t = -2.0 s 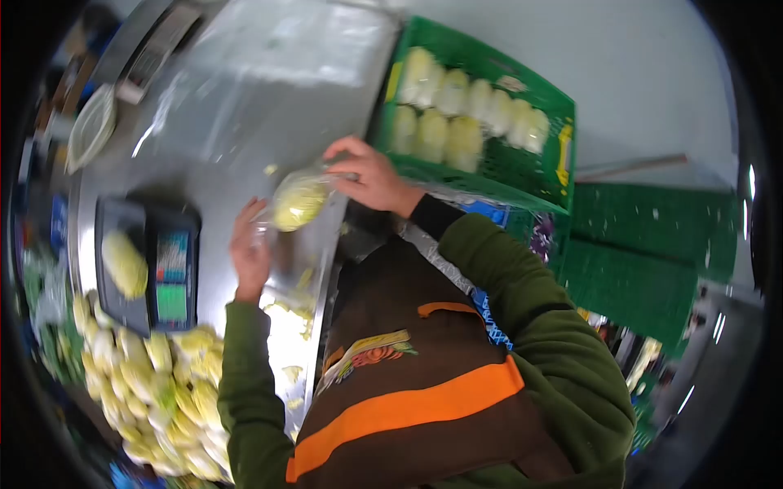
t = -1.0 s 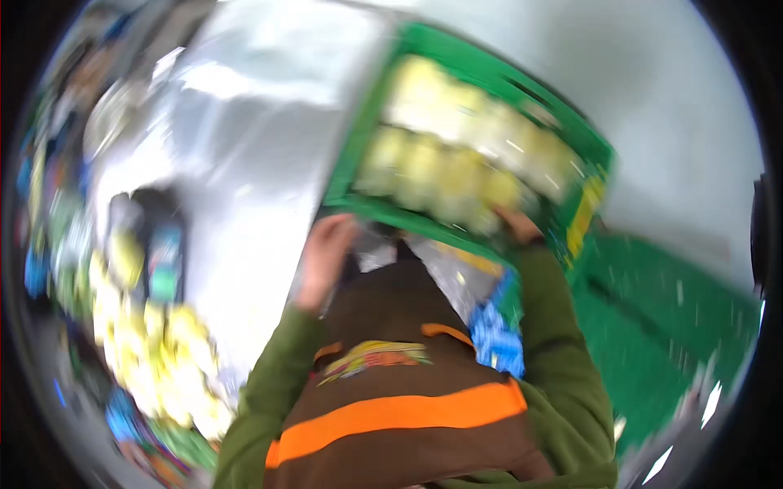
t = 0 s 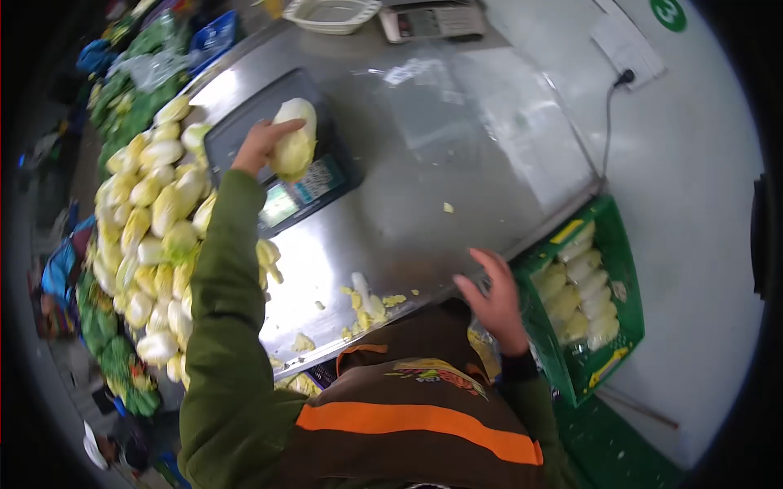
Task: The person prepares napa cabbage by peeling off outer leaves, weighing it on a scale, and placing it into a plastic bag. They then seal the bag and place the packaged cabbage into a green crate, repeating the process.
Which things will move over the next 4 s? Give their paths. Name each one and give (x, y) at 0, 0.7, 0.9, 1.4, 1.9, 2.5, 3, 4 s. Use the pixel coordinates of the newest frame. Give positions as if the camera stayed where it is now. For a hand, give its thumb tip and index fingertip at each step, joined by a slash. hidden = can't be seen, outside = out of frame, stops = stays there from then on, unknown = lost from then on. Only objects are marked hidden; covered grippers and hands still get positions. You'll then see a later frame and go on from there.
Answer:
napa cabbage: (292, 139) (497, 226) (504, 217) (489, 192) (472, 207) (462, 223) (468, 205) (447, 216)
clear plastic bag: hidden (448, 110) (444, 114) (417, 118) (485, 191) (474, 206) (457, 217) (447, 224)
left hand: (303, 124)/(298, 129) (440, 113)/(434, 112) (434, 117)/(432, 116) (441, 140)/(440, 137) (483, 254)/(492, 244) (436, 247)/(416, 212) (414, 268)/(409, 261) (405, 275)/(401, 282)
right hand: (461, 279)/(473, 249) (508, 231)/(503, 219) (519, 222)/(506, 211) (502, 197)/(494, 183) (472, 224)/(491, 203) (469, 224)/(475, 219) (460, 206)/(489, 202) (406, 290)/(413, 286)

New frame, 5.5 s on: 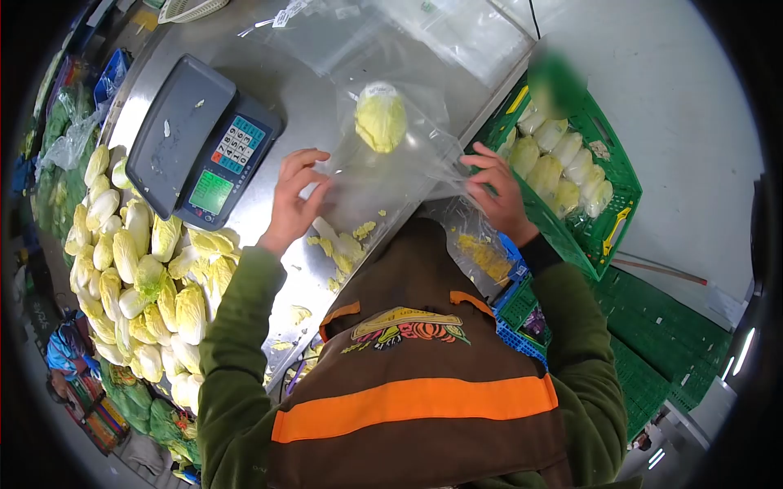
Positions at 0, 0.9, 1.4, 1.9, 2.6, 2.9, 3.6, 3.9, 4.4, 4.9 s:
bagged napa cabbage: (563, 198) (563, 198) (563, 198) (563, 198) (556, 214) (557, 211) hidden hidden hidden hidden
napa cabbage: (380, 119) (383, 217) (568, 203) (592, 232) (593, 225) (572, 227) (576, 223) hidden hidden hidden
clear plastic bag: (389, 141) (386, 211) (572, 200) (594, 233) (596, 227) (570, 227) (575, 223) hidden hidden hidden
napa cabbage: hidden hidden hidden hidden hidden hidden hidden (183, 350) (183, 350) (203, 316)
left hand: (333, 185)/(330, 183) (365, 232)/(371, 197) (574, 170)/(563, 179) (577, 211)/(579, 205) (562, 226)/(566, 207) (561, 224)/(565, 205) (581, 216)/(585, 211) (287, 282)/(280, 284) (211, 315)/(192, 314) (180, 327)/(184, 322)
right hand: (466, 187)/(467, 184) (425, 210)/(418, 189) (572, 226)/(573, 203) (590, 234)/(590, 235) (595, 237)/(608, 240) (573, 214)/(585, 216) (568, 212)/(568, 200) (549, 167)/(546, 157) (257, 273)/(247, 265) (221, 295)/(207, 280)

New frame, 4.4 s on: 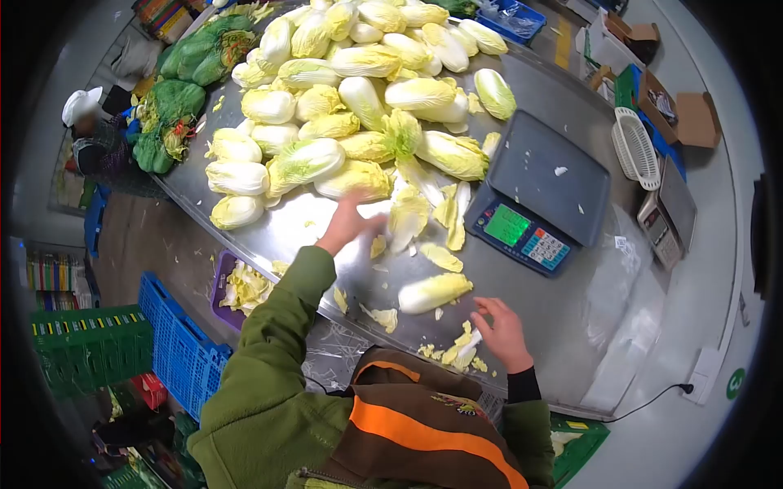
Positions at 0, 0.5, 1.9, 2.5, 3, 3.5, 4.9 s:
napa cabbage: (305, 165) (367, 209) (483, 220) (573, 181) (577, 184) stops
small napa cabbage: (420, 94) (420, 94) (420, 94) (429, 110) (396, 243) (390, 226) (390, 226)
large napa cabbage: (450, 154) (450, 154) (450, 154) (450, 154) (450, 154) (429, 163) (512, 160)
left hand: (379, 226)/(369, 194) (368, 192)/(357, 182) (456, 215)/(448, 188) (433, 127)/(431, 96) (389, 258)/(421, 227) (394, 178)/(388, 170) (507, 123)/(505, 126)
right hand: (477, 317)/(480, 303) (439, 270)/(445, 244) (498, 229)/(504, 211) (585, 179)/(600, 172) (450, 168)/(454, 141) (432, 165)/(444, 158) (575, 212)/(613, 208)

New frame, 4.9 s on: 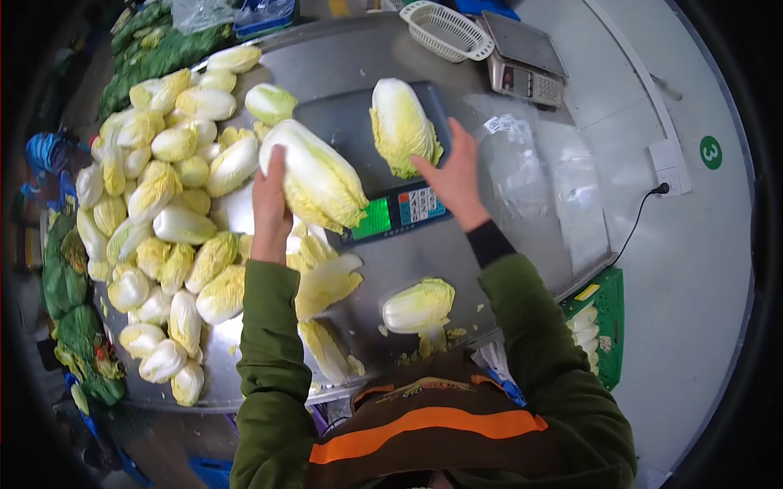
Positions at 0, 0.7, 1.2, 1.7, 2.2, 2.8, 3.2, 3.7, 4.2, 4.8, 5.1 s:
napa cabbage: (404, 127) (448, 204) (441, 248) (504, 262) (562, 276) (550, 239) (541, 251) (526, 267) (510, 266) (518, 272) (518, 272)
clear plastic bag: hidden hidden hidden hidden (528, 154) (530, 177) (556, 227) (534, 248) (516, 272) (511, 278) (518, 290)
large napa cabbage: (313, 175) (336, 154) stops
left hand: (276, 152)/(285, 147) (384, 171)/(400, 163) (425, 218)/(444, 210) (516, 233)/(512, 230) (526, 174)/(521, 172) (546, 203)/(544, 201) (567, 275)/(565, 270) (520, 300)/(502, 275) (497, 312)/(485, 284) (487, 328)/(477, 328) (475, 332)/(470, 339)
right hand: (415, 161)/(451, 122) (500, 202)/(468, 185) (518, 261)/(500, 269) (548, 304)/(551, 276) (575, 287)/(560, 280) (561, 249)/(557, 239) (546, 270)/(547, 258) (535, 281)/(528, 272) (513, 273)/(513, 268) (512, 325)/(522, 311) (503, 345)/(506, 342)

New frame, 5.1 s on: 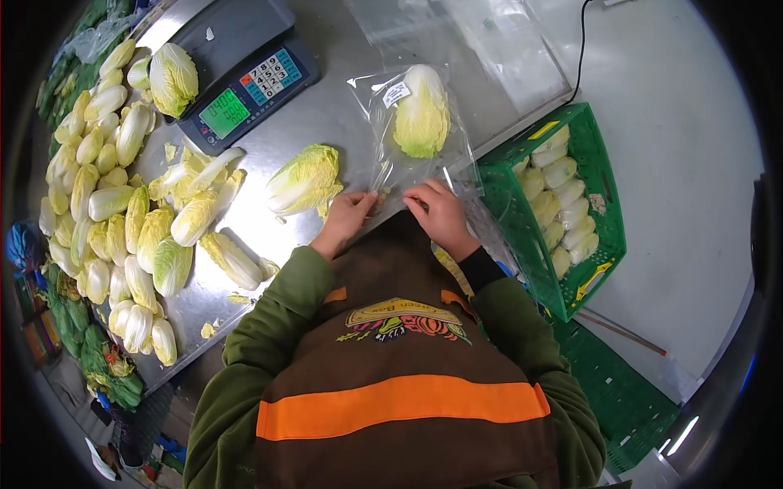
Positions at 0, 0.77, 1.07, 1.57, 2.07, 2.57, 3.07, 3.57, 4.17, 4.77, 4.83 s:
napa cabbage: (303, 180) (303, 180) (303, 180) (303, 180) (303, 180) (303, 180) (303, 180) (300, 183) (292, 185) (218, 389) (223, 401)
napa cabbage: (421, 111) (421, 111) (421, 111) (426, 144) (418, 173) (528, 157) (549, 158) (545, 155) (545, 155) hidden hidden
clear plastic bag: (414, 128) (412, 133) (411, 124) (426, 148) (412, 169) (536, 150) (550, 157) (545, 155) (545, 155) hidden hidden
cabbage leaf: hidden hidden hidden hidden hidden hidden hidden hidden hidden (201, 308) (186, 355)
left hand: (375, 194)/(378, 205) (369, 201)/(369, 202) (361, 192)/(362, 171) (382, 171)/(372, 169) (352, 197)/(362, 168) (536, 112)/(524, 123) (456, 183)/(452, 175) (288, 205)/(252, 192) (278, 220)/(278, 213) (221, 399)/(215, 384) (228, 414)/(219, 400)
right hand: (409, 201)/(412, 196) (447, 273)/(451, 270) (501, 246)/(504, 232) (497, 171)/(495, 176) (461, 190)/(458, 164) (547, 176)/(542, 160) (560, 158)/(559, 163) (564, 149)/(575, 152) (301, 195)/(305, 192) (192, 391)/(177, 378) (195, 397)/(175, 382)

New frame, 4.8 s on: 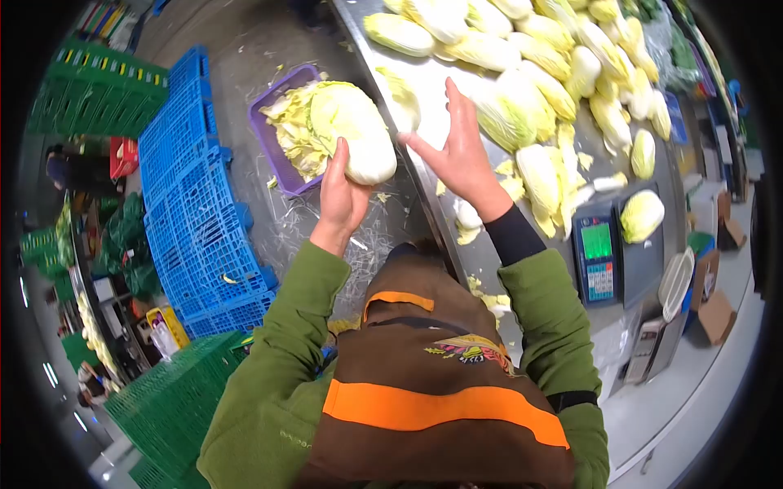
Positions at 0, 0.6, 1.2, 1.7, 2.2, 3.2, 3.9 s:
napa cabbage: (352, 131) (386, 139) (407, 142) (297, 170) (418, 180) (524, 270) (524, 270)
small napa cabbage: (538, 177) (538, 177) (538, 177) (538, 177) (543, 168) (560, 260) (556, 315)
left hand: (341, 141)/(357, 127) (389, 164)/(378, 149) (413, 166)/(409, 151) (286, 161)/(302, 155) (412, 173)/(420, 178) (540, 165)/(545, 143) (521, 124)/(519, 131)
right hand: (416, 128)/(441, 99) (395, 179)/(409, 169) (421, 184)/(430, 178) (396, 142)/(420, 101) (532, 176)/(562, 156) (556, 272)/(581, 247) (553, 309)/(564, 312)

